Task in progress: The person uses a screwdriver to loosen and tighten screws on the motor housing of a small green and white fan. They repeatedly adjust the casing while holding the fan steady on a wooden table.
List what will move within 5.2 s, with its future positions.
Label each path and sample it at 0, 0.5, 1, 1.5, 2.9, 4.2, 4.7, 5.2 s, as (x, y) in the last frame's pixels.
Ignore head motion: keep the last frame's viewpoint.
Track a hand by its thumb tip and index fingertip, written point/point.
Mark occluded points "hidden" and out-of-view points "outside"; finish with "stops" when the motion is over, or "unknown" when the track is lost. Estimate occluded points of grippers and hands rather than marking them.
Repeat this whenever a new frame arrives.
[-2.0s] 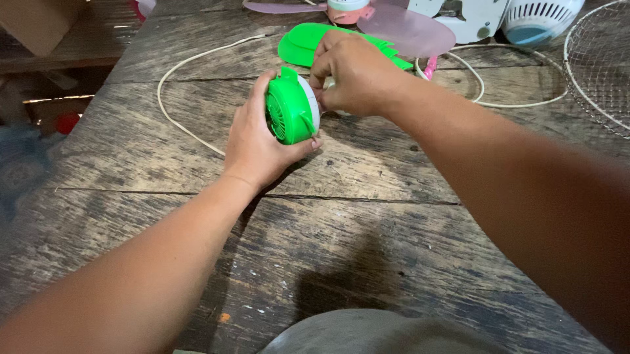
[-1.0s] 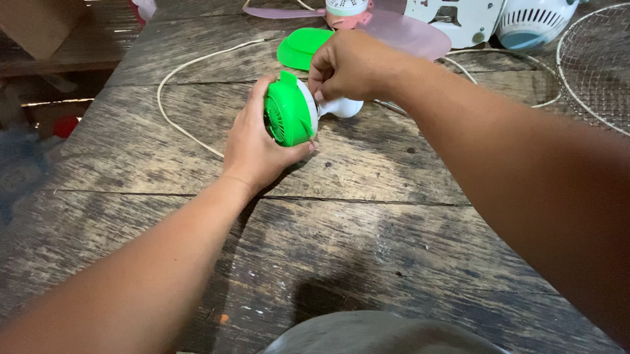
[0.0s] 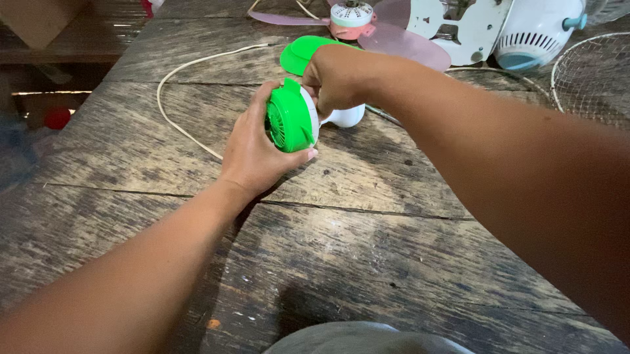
green and white fan motor housing: (300, 116) (298, 115) (297, 115) (300, 116) (299, 117) (294, 107) stops
left hand: (313, 156)/(280, 80) (311, 154)/(277, 80) (312, 156)/(278, 82) (313, 155)/(278, 80) (317, 155)/(275, 82) (309, 124)/(271, 92) (310, 127)/(265, 93) (309, 124)/(264, 93)
right hand: (321, 121)/(316, 107) (317, 119)/(315, 102) (312, 116)/(316, 103) (319, 113)/(315, 104) (319, 118)/(312, 107) (315, 114)/(317, 100) (318, 106)/(314, 92) (323, 112)/(311, 90)

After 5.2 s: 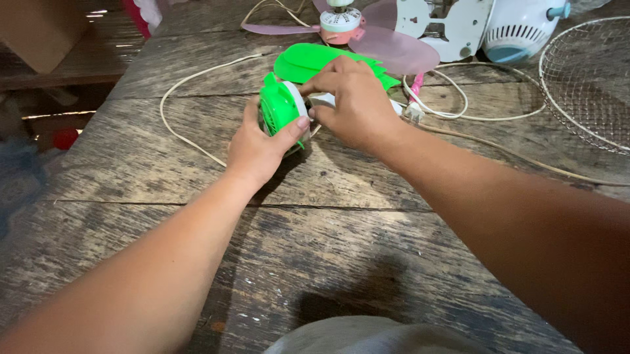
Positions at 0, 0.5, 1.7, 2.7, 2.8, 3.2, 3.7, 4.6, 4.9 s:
green and white fan motor housing: (289, 107) (308, 115) (292, 107) (292, 115) stops
left hand: (305, 125)/(260, 97) (317, 157)/(281, 86) (307, 138)/(251, 87) (314, 146)/(263, 86) (314, 147)/(263, 86) (313, 152)/(268, 83) (308, 151)/(264, 85) stops
right hand: (317, 113)/(305, 92) (354, 115)/(358, 102) (342, 121)/(343, 121) (316, 113)/(313, 101) (317, 109)/(311, 100) (316, 119)/(315, 104) (316, 114)/(309, 101) (327, 114)/(310, 102) (326, 115)/(310, 102)

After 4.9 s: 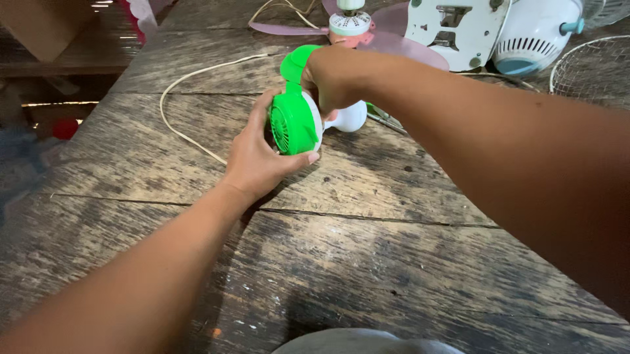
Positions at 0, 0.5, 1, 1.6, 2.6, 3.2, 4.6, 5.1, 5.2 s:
left hand: (314, 159)/(277, 89) (312, 160)/(279, 88) (310, 156)/(279, 90) (317, 161)/(287, 90) (318, 164)/(290, 90) (319, 161)/(287, 89) (317, 141)/(285, 83) (292, 71)/(299, 83) (294, 67)/(301, 86)
right hand: (333, 120)/(318, 106) (329, 121)/(318, 113) (322, 116)/(324, 109) (331, 122)/(339, 106) (335, 126)/(332, 118) (334, 123)/(338, 106) (389, 122)/(389, 120) (323, 119)/(332, 111) (322, 117)/(325, 112)

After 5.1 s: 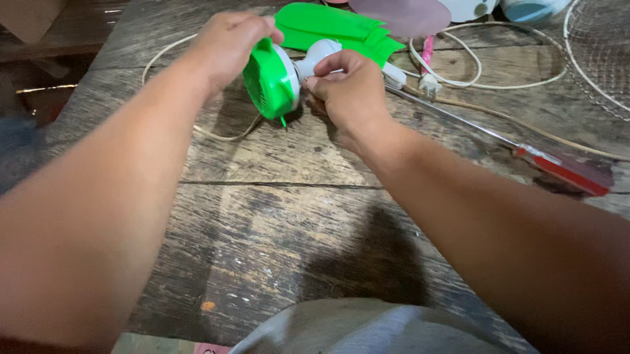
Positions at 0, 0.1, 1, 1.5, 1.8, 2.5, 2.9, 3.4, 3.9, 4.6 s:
green and white fan motor housing: (282, 80) (280, 84) (293, 87) (283, 89) (279, 88) stops
left hand: (267, 27)/(278, 41) (269, 22)/(281, 44) (276, 52)/(284, 61) (270, 49)/(281, 57) (267, 41)/(276, 52) (267, 39)/(278, 51) (262, 36)/(280, 49) stops
right hand: (307, 81)/(315, 71) (306, 79)/(308, 72) (308, 91)/(328, 88) (308, 76)/(328, 63) (308, 71)/(299, 64) (298, 85)/(294, 67) (298, 84)/(296, 68) (299, 82)/(285, 66) (297, 81)/(289, 68) (296, 74)/(293, 66)

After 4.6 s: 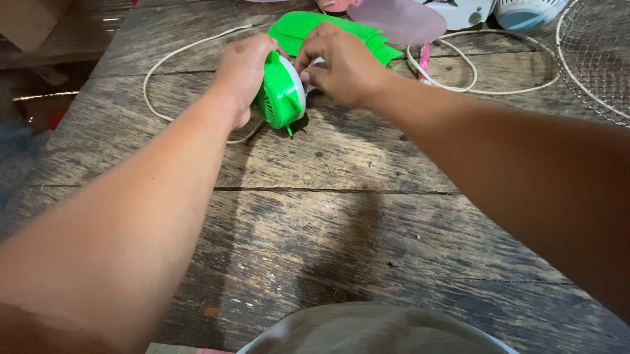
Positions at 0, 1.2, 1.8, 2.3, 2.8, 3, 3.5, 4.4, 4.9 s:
long screwdriver with red handle: hidden hidden hidden hidden hidden hidden hidden (478, 136) (503, 136)
left hand: (272, 41)/(283, 56) (271, 43)/(281, 55) (270, 41)/(281, 53) (269, 43)/(280, 56) (269, 43)/(279, 57) (271, 42)/(281, 53) (273, 44)/(283, 59) (267, 32)/(275, 57) (255, 28)/(268, 55)
right hand: (303, 79)/(300, 72) (309, 80)/(297, 72) (305, 79)/(302, 67) (306, 82)/(310, 56) (296, 77)/(305, 49) (296, 75)/(304, 52) (315, 74)/(315, 54) (482, 141)/(486, 136) (527, 169)/(524, 161)

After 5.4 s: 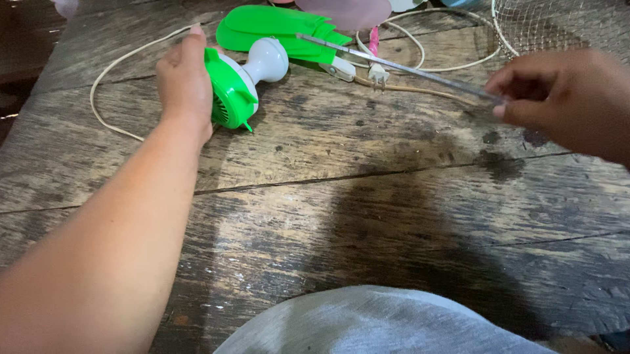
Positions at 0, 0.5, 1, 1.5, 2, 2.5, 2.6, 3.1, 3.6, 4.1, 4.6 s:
long screwdriver with red handle: (463, 88) (436, 100) (434, 88) (436, 91) (421, 81) (428, 90) (430, 92) (426, 99) (420, 106) stops
left hand: (195, 30)/(215, 51) (207, 55)/(210, 46) (227, 81)/(215, 52) (221, 79)/(208, 46) (223, 80)/(211, 46) (227, 83)/(212, 46) (230, 85)/(214, 45) (232, 86)/(211, 42) (235, 89)/(214, 44) stops
right hand: (492, 112)/(493, 98) (471, 130)/(464, 105) (473, 125)/(467, 113) (468, 131)/(456, 105) (480, 120)/(480, 97) (489, 106)/(493, 81) (488, 109)/(493, 85) (487, 121)/(493, 93) (476, 130)/(482, 104) stops

